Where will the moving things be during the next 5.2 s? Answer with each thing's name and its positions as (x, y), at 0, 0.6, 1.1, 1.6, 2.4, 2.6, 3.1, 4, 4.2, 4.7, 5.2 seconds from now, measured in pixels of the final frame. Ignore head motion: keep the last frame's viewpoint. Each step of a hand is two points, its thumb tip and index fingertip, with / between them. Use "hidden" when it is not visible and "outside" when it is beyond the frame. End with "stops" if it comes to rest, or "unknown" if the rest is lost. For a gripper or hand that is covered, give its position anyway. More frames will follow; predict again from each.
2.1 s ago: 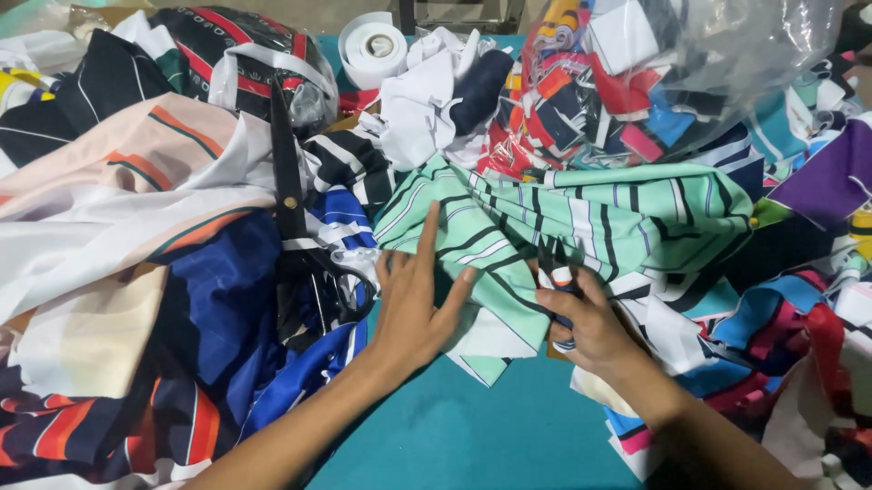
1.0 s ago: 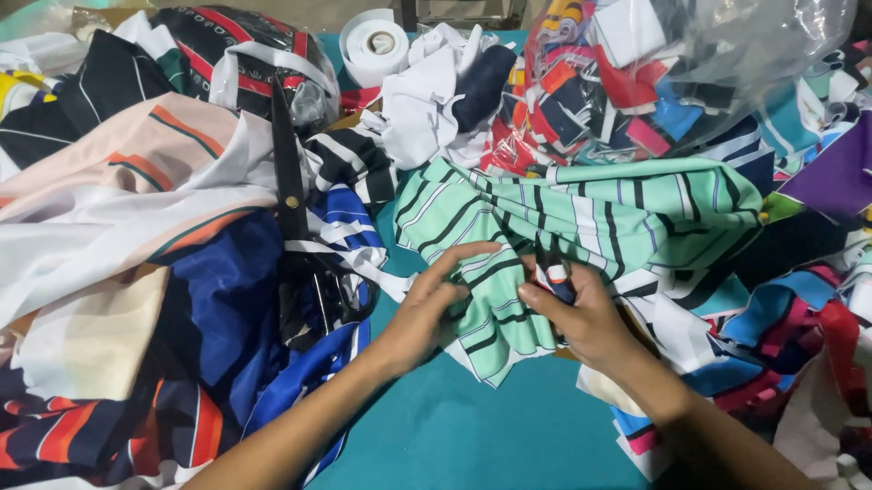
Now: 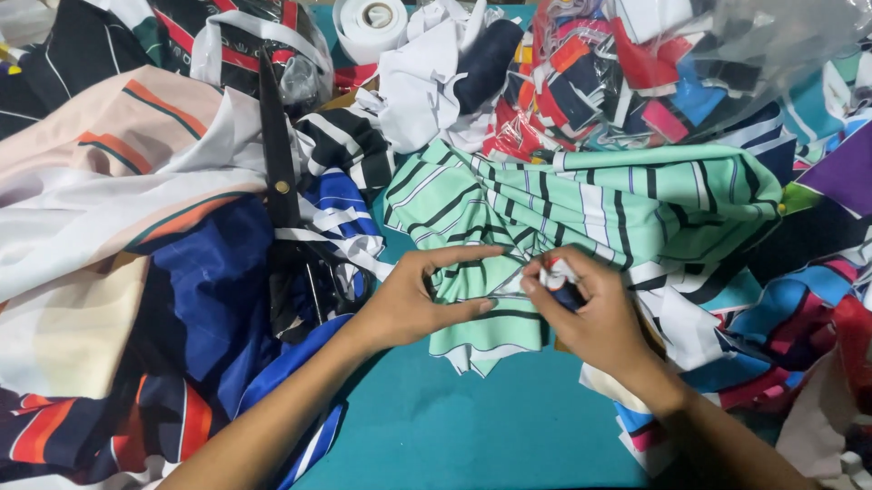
small fabric-wrapped thread snips: (555, 280) (529, 306) (531, 304) (526, 313) stops
left hand: (492, 304)/(505, 247) (474, 308)/(499, 242) (474, 311)/(499, 231) (473, 322)/(505, 241) (476, 333)/(508, 248) stops
right hand: (526, 289)/(528, 281) (523, 306)/(507, 314) (513, 305)/(504, 304) (508, 314)/(508, 317) (508, 318)/(521, 342) (506, 317)/(516, 337) (505, 317)/(511, 336) (499, 314)/(511, 338) (496, 315)/(510, 338) (498, 314)/(512, 338) (506, 322)/(517, 343)

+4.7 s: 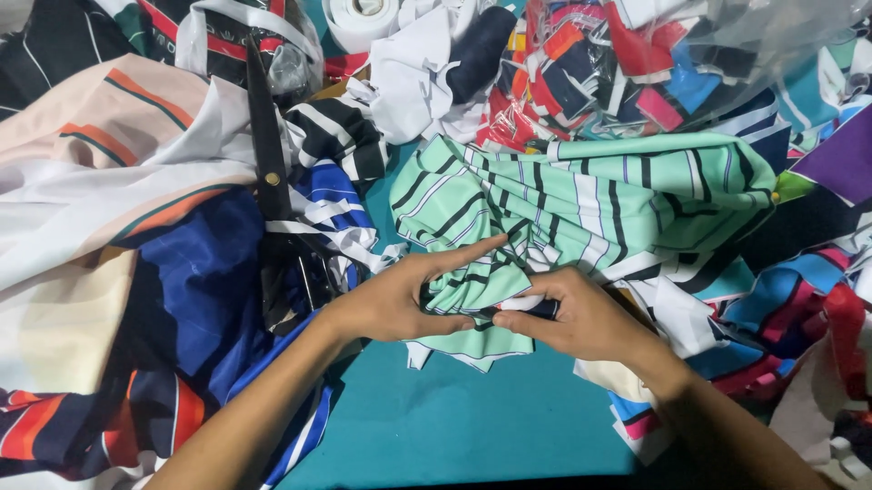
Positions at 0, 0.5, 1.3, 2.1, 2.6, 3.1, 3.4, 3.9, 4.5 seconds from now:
small fabric-wrapped thread snips: (519, 306) (519, 308) (522, 307) (523, 308) (522, 311) (524, 306) (539, 290) (544, 276) (539, 284)
left hand: (472, 326)/(504, 236) (474, 331)/(506, 238) (472, 332)/(504, 240) (471, 332)/(504, 240) (474, 333)/(507, 241) (475, 323)/(501, 229) (462, 287)/(471, 190) (463, 266)/(469, 229) (470, 278)/(493, 245)
right hand: (492, 306)/(507, 330) (500, 315)/(511, 335) (508, 318)/(525, 338) (504, 314)/(518, 337) (499, 317)/(509, 342) (503, 312)/(496, 315) (514, 309)/(507, 299) (514, 283)/(513, 293) (520, 303)/(516, 286)

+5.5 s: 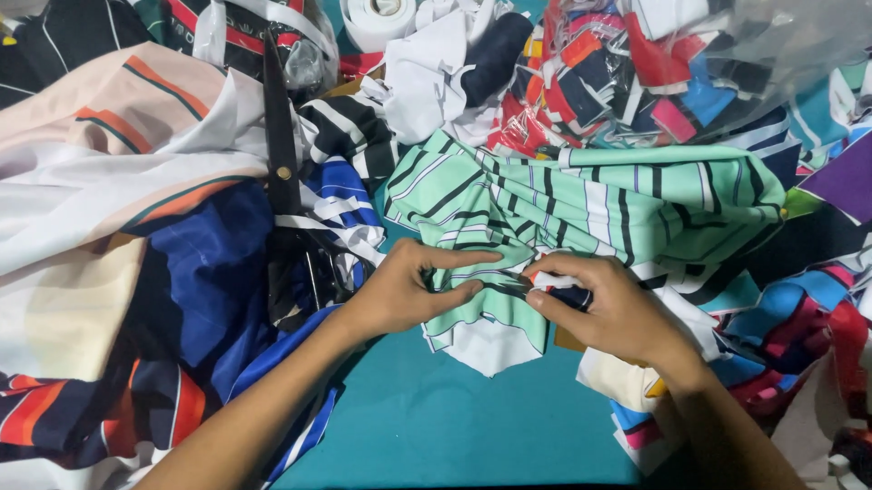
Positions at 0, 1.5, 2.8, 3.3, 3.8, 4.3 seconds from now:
left hand: (481, 286)/(502, 260) (478, 292)/(503, 272) (483, 308)/(511, 290) stops
right hand: (531, 290)/(520, 286) (530, 294)/(521, 286) (516, 301)/(501, 301) (514, 301)/(504, 310) (511, 299)/(514, 322) (506, 299)/(527, 328)

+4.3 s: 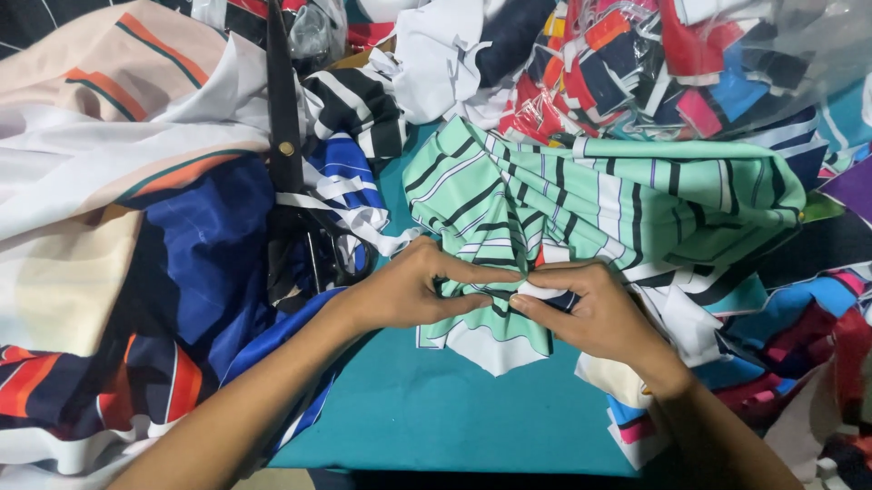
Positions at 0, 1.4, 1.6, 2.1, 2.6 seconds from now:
left hand: (491, 303)/(520, 280) (488, 291)/(524, 254) (484, 296)/(521, 261) (482, 301)/(522, 264) (483, 296)/(518, 257)
right hand: (510, 292)/(531, 323) (522, 294)/(516, 297) (522, 294)/(513, 297) (511, 292)/(508, 306) (514, 301)/(505, 294)

